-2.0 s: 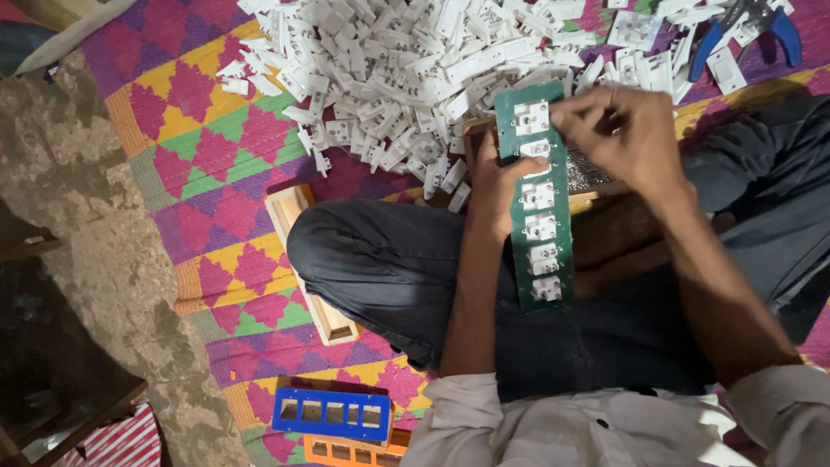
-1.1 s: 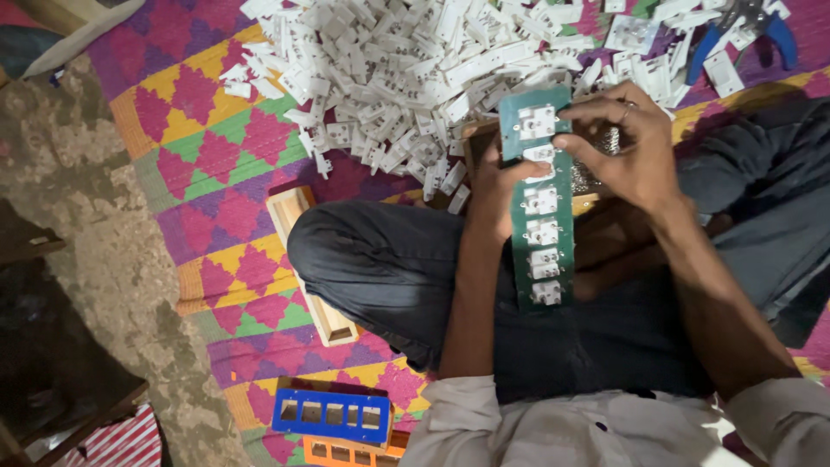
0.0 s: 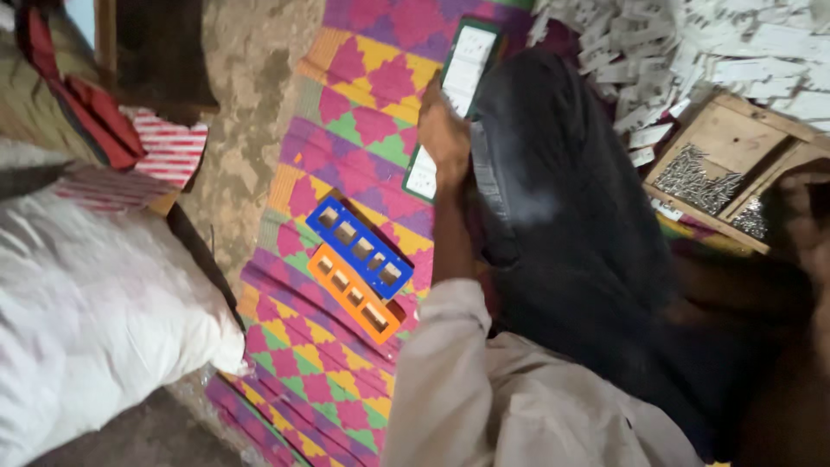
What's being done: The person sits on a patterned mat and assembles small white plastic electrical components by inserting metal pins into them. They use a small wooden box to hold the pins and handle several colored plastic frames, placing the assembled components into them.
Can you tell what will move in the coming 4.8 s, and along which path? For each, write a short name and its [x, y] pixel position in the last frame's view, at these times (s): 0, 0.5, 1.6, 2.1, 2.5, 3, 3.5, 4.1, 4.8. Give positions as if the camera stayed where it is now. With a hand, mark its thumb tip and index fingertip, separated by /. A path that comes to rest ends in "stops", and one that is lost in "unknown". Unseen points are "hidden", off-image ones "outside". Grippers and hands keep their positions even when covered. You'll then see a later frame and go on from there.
green switch plate with white modules: [453, 109] outside hidden hidden hidden hidden hidden hidden hidden
long wooden switch box: [480, 69] outside hidden hidden hidden hidden hidden hidden hidden
left hand: [449, 106]/[437, 71] [478, 16]/outside [791, 160]/outside [801, 182]/outside [782, 211]/outside [764, 204]/[811, 173] [784, 188]/[827, 159] [807, 189]/outside outside
right hand: [791, 182]/[789, 184] [827, 178]/outside outside outside outside outside outside outside outside

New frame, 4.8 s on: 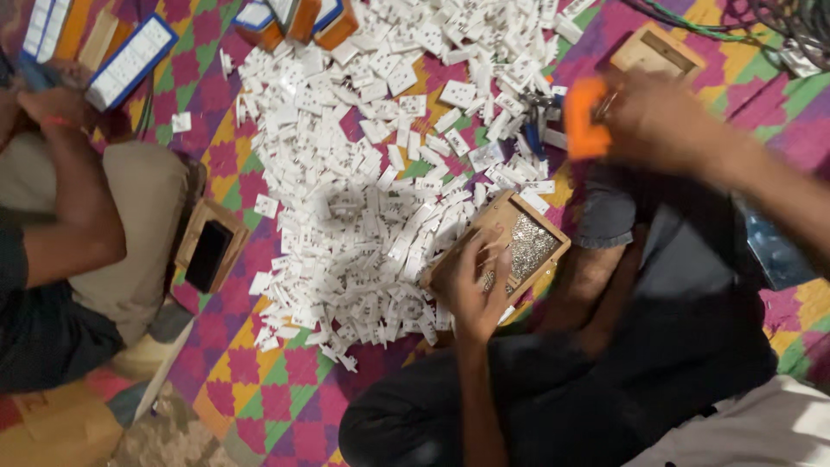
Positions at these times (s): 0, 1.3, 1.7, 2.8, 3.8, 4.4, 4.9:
small orange two-slot plate: [587, 119] [463, 240] [459, 238] [462, 244] [478, 241] [462, 243] [468, 244]
white square socket module: hidden [475, 211] [464, 254] [471, 258] [486, 253] [473, 254] [477, 253]
left hand: [505, 253]/[493, 237] [442, 265]/[456, 232] [480, 262]/[456, 231] [488, 261]/[472, 246] [502, 262]/[490, 243] [488, 258]/[479, 248] [489, 260]/[480, 252]
right hand: [617, 144]/[605, 121] [493, 229]/[489, 209] [495, 252]/[477, 246] [501, 244]/[492, 242] [497, 222]/[507, 241] [520, 254]/[539, 250] [512, 253]/[509, 244]

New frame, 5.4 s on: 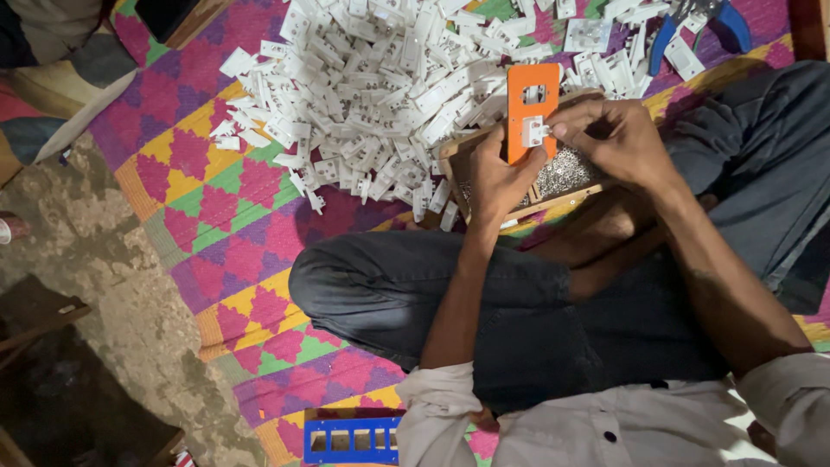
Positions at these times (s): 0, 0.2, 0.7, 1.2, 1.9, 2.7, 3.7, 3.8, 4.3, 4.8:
small orange two-slot plate: [533, 113] [520, 111] [510, 115] [511, 108] [531, 129] [518, 129] [469, 129] [472, 129] [503, 129] [521, 135]
white square socket module: [533, 131] [523, 127] [515, 130] [515, 123] [533, 148] [522, 146] [481, 145] [483, 146] [509, 147] [524, 153]
white narrow switch module: hidden hidden hidden outside [532, 109] [517, 113] [460, 116] [463, 117] [501, 113] [519, 118]
left hand: [539, 145]/[528, 126] [529, 143]/[526, 124] [523, 144]/[523, 126] [509, 122]/[506, 94] [542, 134]/[532, 107] [527, 133]/[517, 107] [477, 129]/[461, 117] [479, 128]/[466, 115] [515, 135]/[503, 112] [530, 139]/[521, 113]
right hand: [557, 131]/[552, 124] [547, 133]/[549, 124] [540, 153]/[548, 132] outside [594, 92]/[571, 83] [548, 112]/[543, 102] [509, 197]/[506, 187] [510, 201]/[508, 189] [542, 145]/[539, 139] [552, 114]/[535, 114]

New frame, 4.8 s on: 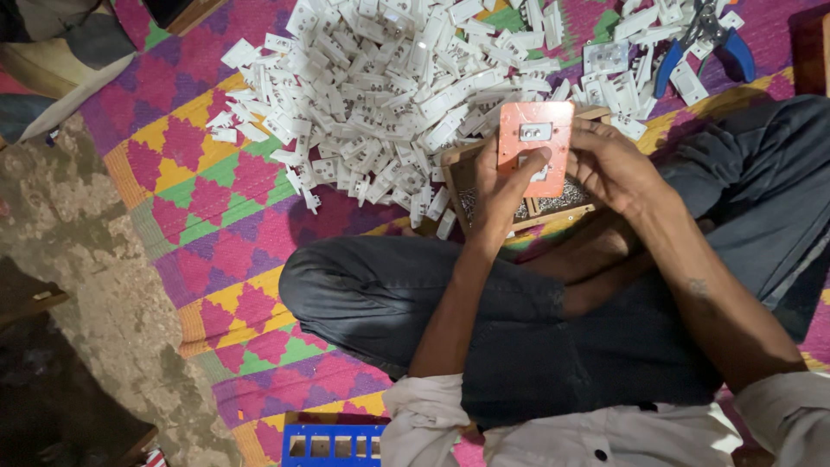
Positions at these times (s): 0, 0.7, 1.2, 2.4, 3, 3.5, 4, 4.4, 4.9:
small orange two-slot plate: [534, 149] [509, 143] [531, 150] [523, 151] [546, 98] [523, 127] [514, 139] [515, 139] [503, 133]
white square socket module: [537, 167] [515, 160] [530, 167] [528, 169] [530, 92] [517, 115] [508, 130] [512, 128] [497, 123]
white narrow switch module: [534, 132] [509, 129] [535, 137] [521, 133] [564, 105] [525, 153] [526, 162] [526, 162] [516, 156]
left hand: [545, 154]/[537, 128] [520, 146]/[509, 127] [541, 153]/[530, 132] [531, 154]/[516, 130] [511, 141]/[511, 114] [508, 147]/[505, 115] [536, 136]/[519, 117] [539, 138]/[515, 112] [523, 139]/[498, 112]
right hand: [566, 131]/[549, 129] [548, 186]/[556, 175] [557, 141]/[554, 131] [542, 159]/[546, 129] [581, 119]/[577, 134] [525, 217]/[528, 210] [553, 159]/[544, 151] [556, 151]/[552, 140] [554, 185]/[566, 174]

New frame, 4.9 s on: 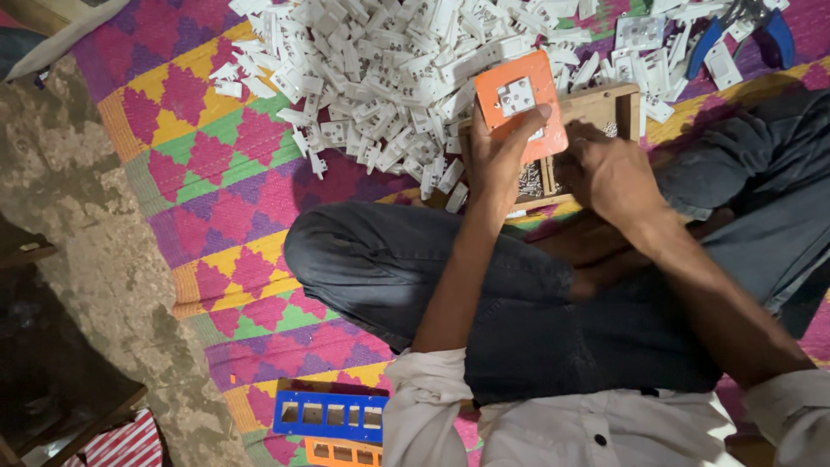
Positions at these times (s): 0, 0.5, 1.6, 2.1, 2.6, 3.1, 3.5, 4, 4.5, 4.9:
small orange two-slot plate: [521, 108] [525, 111] [525, 116] [487, 109] [524, 116] [553, 122] [553, 127] [558, 128] [557, 128] [517, 116]
white square socket module: [516, 96] [523, 100] [521, 102] [476, 98] [521, 103] [552, 109] [551, 114] [556, 115] [557, 116] [515, 106]
white narrow switch module: [533, 132] [535, 134] [530, 139] [497, 127] [533, 141] [559, 147] [557, 153] [561, 154] [543, 146] [529, 139]
left hand: [543, 115]/[517, 85] [532, 120]/[503, 84] [526, 128]/[514, 96] [489, 112]/[463, 87] [538, 126]/[508, 88] [565, 134]/[540, 90] [565, 135]/[549, 97] [570, 134]/[560, 105] [567, 135]/[558, 105] [534, 122]/[520, 105]
right hand: [567, 167]/[580, 156] [569, 165]/[578, 148] [547, 159]/[563, 143] [538, 171]/[546, 155] [555, 149]/[555, 132] [597, 110]/[592, 86] [597, 98]/[579, 110] [603, 93]/[576, 108] [595, 104]/[573, 116] [567, 176]/[572, 158]

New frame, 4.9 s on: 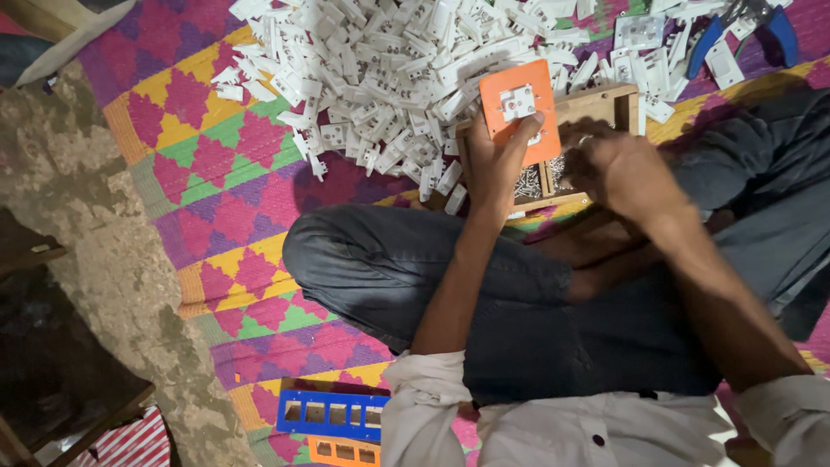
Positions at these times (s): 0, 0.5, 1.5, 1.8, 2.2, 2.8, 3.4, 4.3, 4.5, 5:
small orange two-slot plate: [520, 113] [544, 122] [544, 131] [542, 125] [628, 93] outside outside hidden hidden hidden
white square socket module: [517, 102] [544, 109] [541, 116] [536, 111] [626, 84] outside outside hidden hidden hidden
white narrow switch module: [532, 136] [552, 146] [544, 153] [541, 149] [635, 121] outside outside hidden hidden hidden
left hand: [536, 118]/[523, 101] [552, 128]/[542, 102] [547, 135]/[549, 114] [543, 127]/[538, 107] [591, 136]/[565, 78] [568, 108]/[564, 88] [582, 113]/[579, 96] [503, 100]/[546, 109] [511, 99]/[541, 108] [531, 105]/[544, 110]
right hand: [570, 173]/[576, 155] [589, 119]/[589, 111] [565, 141]/[579, 109] [567, 137]/[580, 118] [672, 98]/[664, 96] outside outside outside [637, 72]/[615, 61] outside

